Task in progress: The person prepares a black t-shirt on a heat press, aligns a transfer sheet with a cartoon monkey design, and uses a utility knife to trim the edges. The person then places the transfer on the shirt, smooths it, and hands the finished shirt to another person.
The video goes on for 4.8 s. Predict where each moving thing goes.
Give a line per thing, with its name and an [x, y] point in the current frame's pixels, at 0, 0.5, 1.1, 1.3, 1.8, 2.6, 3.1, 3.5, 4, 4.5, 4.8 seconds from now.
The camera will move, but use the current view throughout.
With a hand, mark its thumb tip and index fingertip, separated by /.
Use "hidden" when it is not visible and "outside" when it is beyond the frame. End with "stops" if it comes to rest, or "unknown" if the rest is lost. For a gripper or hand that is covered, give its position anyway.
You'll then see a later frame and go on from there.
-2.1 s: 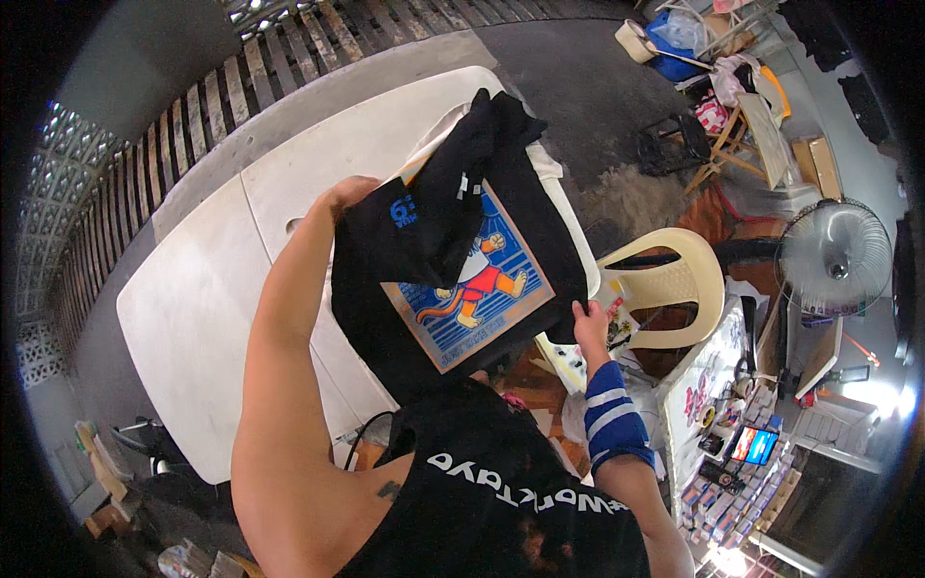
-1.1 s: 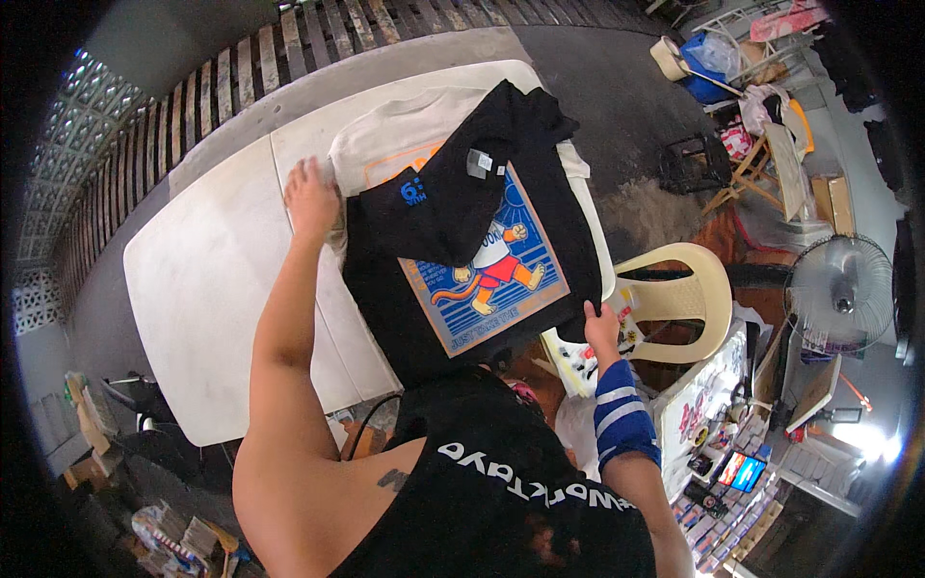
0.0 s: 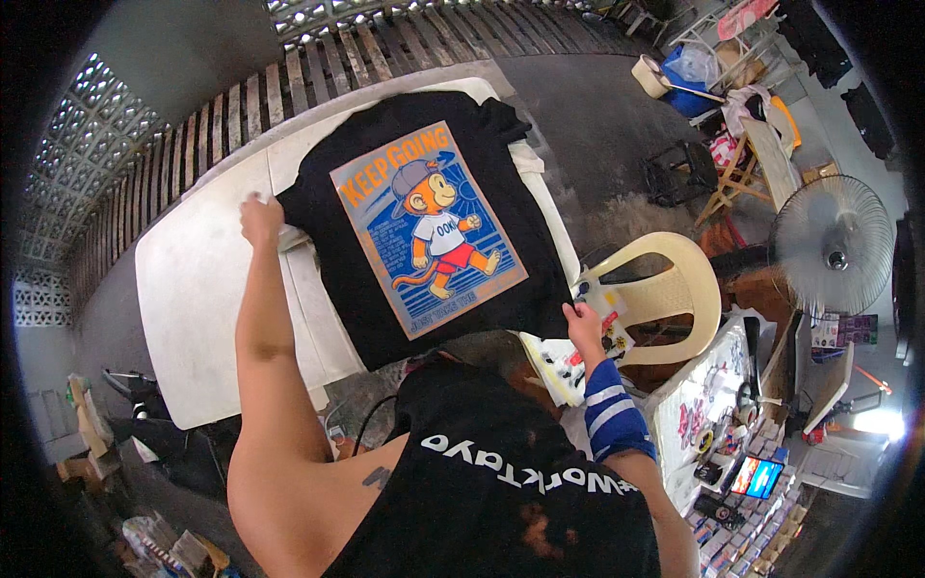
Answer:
black t-shirt with monkey print: [426, 228] [427, 230] [430, 219] [458, 58] [424, 86] [399, 125] [416, 249] [423, 250] [409, 242] [421, 252] [417, 252]
small translucent transfer film: [434, 163] [434, 163] [434, 163] [434, 163] [434, 163] [434, 163] [434, 163] [434, 163] [434, 163] [434, 163] [411, 186]
left hand: [268, 199]/[261, 200] [328, 281]/[326, 288] [347, 232]/[352, 223] [198, 102]/[227, 94] unknown
right hand: [562, 303]/[568, 311] [573, 289]/[574, 298] [585, 131]/[568, 135] [681, 19]/[657, 13] unknown

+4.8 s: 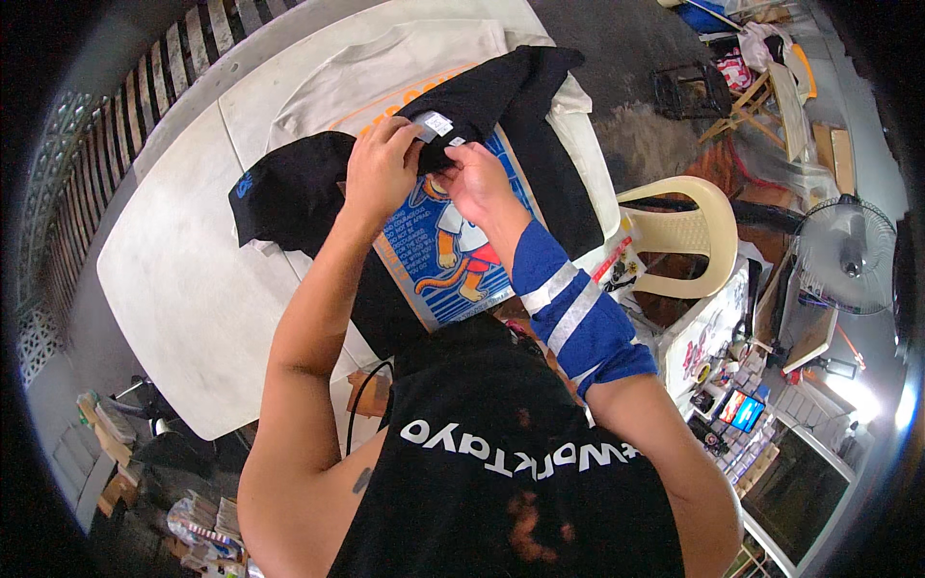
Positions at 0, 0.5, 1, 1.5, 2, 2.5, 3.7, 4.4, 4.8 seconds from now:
small translucent transfer film: [431, 126] [433, 127] [435, 128] [416, 116] [403, 127] [406, 129] [522, 234] [665, 354] hidden
left hand: [417, 146]/[419, 131] [425, 149]/[427, 138] [418, 136]/[416, 131] [389, 116]/[386, 114] [377, 130]/[379, 134] [378, 130]/[382, 136] [510, 215]/[507, 218] [685, 358]/[680, 356] [612, 348]/[606, 336]
right hand: [448, 148]/[448, 142] [436, 146]/[448, 140] [437, 155]/[450, 148] [443, 156]/[452, 149] [438, 143]/[456, 137] [455, 149]/[455, 141] [538, 234]/[530, 216] [694, 368]/[688, 358] [631, 368]/[631, 362]

